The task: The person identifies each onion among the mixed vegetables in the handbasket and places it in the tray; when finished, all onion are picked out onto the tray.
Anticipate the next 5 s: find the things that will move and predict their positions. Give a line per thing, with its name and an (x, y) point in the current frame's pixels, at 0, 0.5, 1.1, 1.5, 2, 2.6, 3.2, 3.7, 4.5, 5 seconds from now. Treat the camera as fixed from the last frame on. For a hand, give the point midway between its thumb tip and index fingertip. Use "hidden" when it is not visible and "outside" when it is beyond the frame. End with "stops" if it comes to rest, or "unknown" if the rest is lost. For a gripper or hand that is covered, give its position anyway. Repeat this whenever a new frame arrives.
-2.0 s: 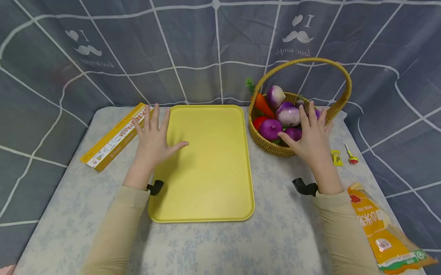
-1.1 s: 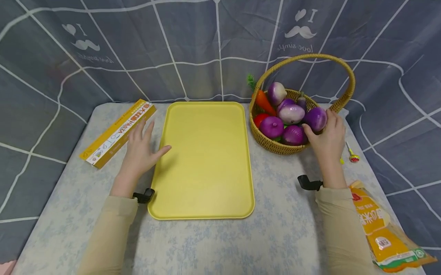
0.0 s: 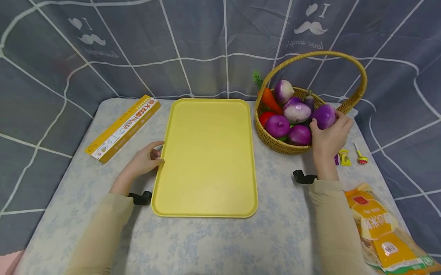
purple onion: (323, 117) (280, 110) (202, 121) (191, 123) stops
pale purple and white onion: (298, 112) (298, 112) (298, 112) (298, 112) (298, 112) (298, 112) (298, 112) (300, 113) (286, 107) (232, 117)
right hand: (324, 114) (280, 109) (203, 118) (194, 119) (207, 120) (284, 112) (309, 111) (302, 109) (288, 106) (232, 118)

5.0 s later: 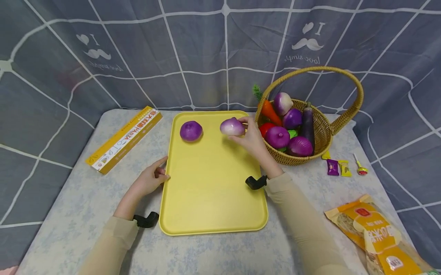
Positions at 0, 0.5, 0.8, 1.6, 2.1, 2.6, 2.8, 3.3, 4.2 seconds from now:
pale purple and white onion: (232, 128) (222, 131) (220, 132) stops
dark magenta onion: (300, 147) (300, 147) (300, 147) (300, 147) (300, 147) (300, 147) (300, 147) (300, 144) (274, 128)
right hand: (232, 129) (220, 132) (216, 132) (226, 132) (286, 130) (307, 134) (302, 136) (296, 142) (277, 123)

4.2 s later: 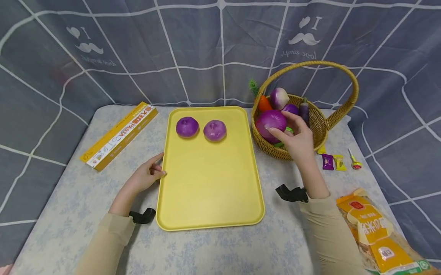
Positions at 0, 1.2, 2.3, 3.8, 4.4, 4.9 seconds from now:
dark magenta onion: (271, 124) (234, 130) stops
magenta onion: (273, 133) (273, 133) (273, 133) (273, 130) (204, 141) (185, 153)
right hand: (274, 119) (237, 124) (280, 123) (273, 126) (204, 138) (185, 149)

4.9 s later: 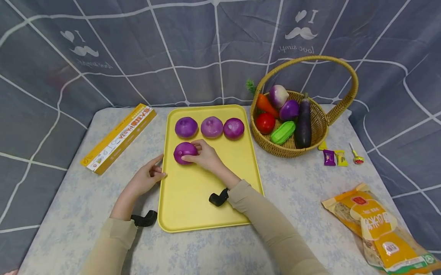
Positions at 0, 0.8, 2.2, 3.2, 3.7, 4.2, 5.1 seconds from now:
purple and white onion: (278, 96) (278, 96) (277, 95) (265, 123) (216, 147) (207, 150) (213, 150)
right hand: (185, 150) (211, 130) (276, 94) (269, 120) (220, 143) (211, 146) (266, 116)

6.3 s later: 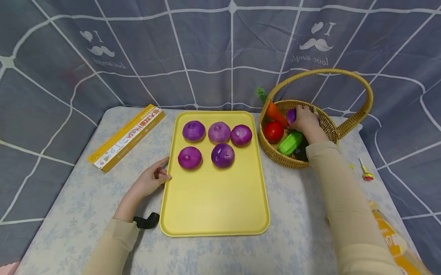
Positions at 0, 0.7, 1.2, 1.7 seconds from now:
violet and white onion: (294, 117) (300, 122) (254, 151) (241, 154)
right hand: (291, 117) (299, 118) (251, 151) (236, 154)

